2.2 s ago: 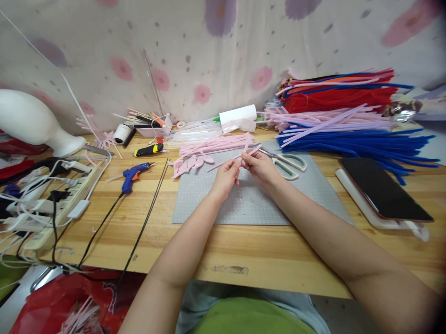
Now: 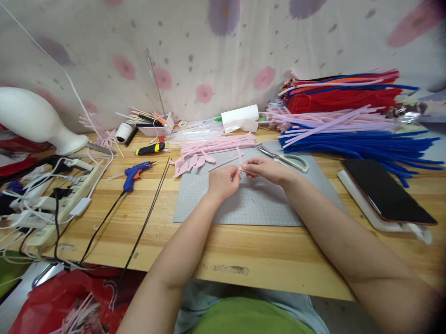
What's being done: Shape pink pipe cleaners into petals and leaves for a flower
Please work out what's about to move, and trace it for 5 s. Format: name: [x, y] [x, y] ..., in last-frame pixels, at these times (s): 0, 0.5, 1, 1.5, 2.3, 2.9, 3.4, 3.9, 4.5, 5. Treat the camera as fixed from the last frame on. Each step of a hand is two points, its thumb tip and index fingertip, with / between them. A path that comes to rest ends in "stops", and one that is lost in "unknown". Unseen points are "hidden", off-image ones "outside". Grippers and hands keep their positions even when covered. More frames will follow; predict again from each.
small bunch of pink pipe cleaners: [240, 167] [239, 170] [241, 162] [235, 161] [229, 169] [229, 169] [234, 166] [241, 163] [244, 174] [246, 168]
left hand: [241, 172]/[241, 177] [243, 168]/[243, 174] [240, 172]/[242, 175] [237, 163]/[241, 163] [228, 159]/[229, 161] [228, 156]/[228, 159] [238, 164]/[242, 163] [244, 165]/[247, 174] [232, 163]/[234, 163] [241, 168]/[244, 169]
right hand: [242, 166]/[245, 173] [241, 166]/[241, 167] [240, 164]/[242, 168] [238, 161]/[240, 165] [230, 167]/[232, 172] [228, 172]/[230, 176] [233, 171]/[236, 176] [239, 159]/[241, 166] [242, 165]/[246, 169] [246, 158]/[249, 163]

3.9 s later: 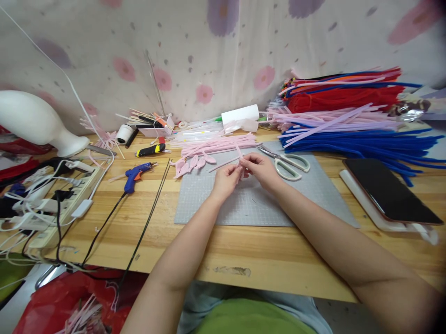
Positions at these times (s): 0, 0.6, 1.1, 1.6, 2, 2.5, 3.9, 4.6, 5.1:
small bunch of pink pipe cleaners: [242, 163] [244, 174] [247, 168] [241, 168] [239, 173] [243, 173] [244, 172] [236, 165] [236, 168]
left hand: [244, 166]/[247, 175] [232, 164]/[234, 164] [242, 169]/[245, 169] [244, 168]/[248, 171] [246, 171]/[246, 173] [247, 169]/[252, 176] [245, 165]/[250, 171] [234, 164]/[232, 165] [234, 168]/[232, 168]
right hand: [239, 160]/[241, 166] [242, 166]/[247, 169] [246, 158]/[249, 164] [242, 159]/[243, 164] [240, 164]/[239, 167] [245, 165]/[237, 164] [242, 161]/[243, 164] [233, 169]/[232, 168] [236, 171]/[238, 175]

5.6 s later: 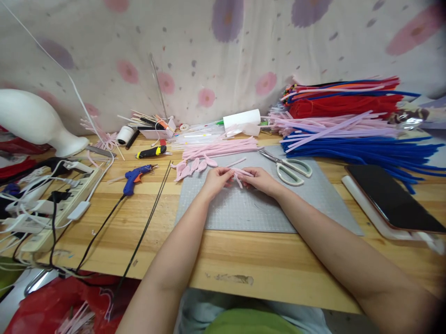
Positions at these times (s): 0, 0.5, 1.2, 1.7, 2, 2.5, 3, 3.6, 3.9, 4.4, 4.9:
small bunch of pink pipe cleaners: [238, 174] [237, 174] [236, 174] [234, 171] [236, 170] [239, 169] [233, 165] [241, 171] [244, 170] [224, 163] [228, 163]
left hand: [236, 171]/[235, 172] [234, 169]/[231, 173] [231, 164]/[229, 169] [232, 163]/[231, 165] [242, 170]/[240, 173] [242, 169]/[242, 177] [236, 166]/[239, 170] [245, 170]/[248, 176] [249, 174]/[250, 178] [233, 162]/[237, 167] [235, 165]/[238, 168]
right hand: [237, 177]/[240, 182] [237, 175]/[238, 181] [238, 171]/[238, 180] [235, 176]/[235, 181] [237, 173]/[237, 178] [235, 177]/[237, 185] [240, 166]/[238, 166] [240, 167]/[240, 166] [242, 165]/[245, 165] [242, 163]/[244, 164] [236, 173]/[235, 174]

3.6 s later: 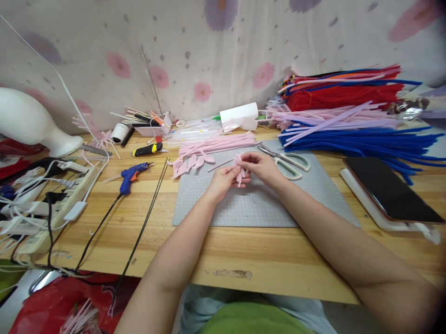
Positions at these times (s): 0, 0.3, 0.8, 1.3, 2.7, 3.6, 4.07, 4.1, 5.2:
small bunch of pink pipe cleaners: [239, 167] [242, 165] [221, 159] [225, 159] [232, 165] [244, 165] stops
left hand: [243, 166]/[246, 172] [247, 169]/[248, 174] [230, 158]/[234, 163] [233, 160]/[236, 164] [238, 167]/[239, 172] [251, 171]/[248, 178] [249, 169]/[246, 179] [249, 170]/[246, 180] [241, 167]/[241, 176]
right hand: [237, 163]/[238, 162] [240, 161]/[243, 160] [239, 159]/[242, 160] [233, 169]/[233, 170] [240, 160]/[243, 167] [239, 163]/[241, 168] [244, 159]/[234, 159] [245, 157]/[234, 157] [242, 169]/[239, 169]

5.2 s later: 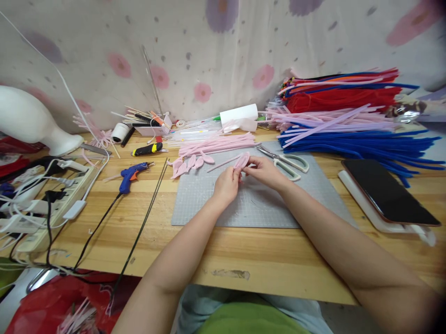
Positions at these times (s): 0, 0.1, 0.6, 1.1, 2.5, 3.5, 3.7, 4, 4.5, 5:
left hand: [240, 167]/[240, 176] [239, 167]/[239, 176] [241, 167]/[244, 167] [243, 169]/[244, 167] [237, 165]/[237, 163] [248, 170]/[247, 172] [245, 170]/[244, 172] [242, 166]/[240, 168] [248, 167]/[247, 171] [240, 165]/[242, 169]
right hand: [241, 169]/[238, 170] [240, 169]/[238, 171] [239, 165]/[242, 170] [237, 164]/[240, 169] [238, 168]/[241, 169] [241, 162]/[242, 165] [239, 166]/[241, 167] [240, 164]/[240, 166] [240, 158]/[242, 160] [239, 160]/[240, 160]

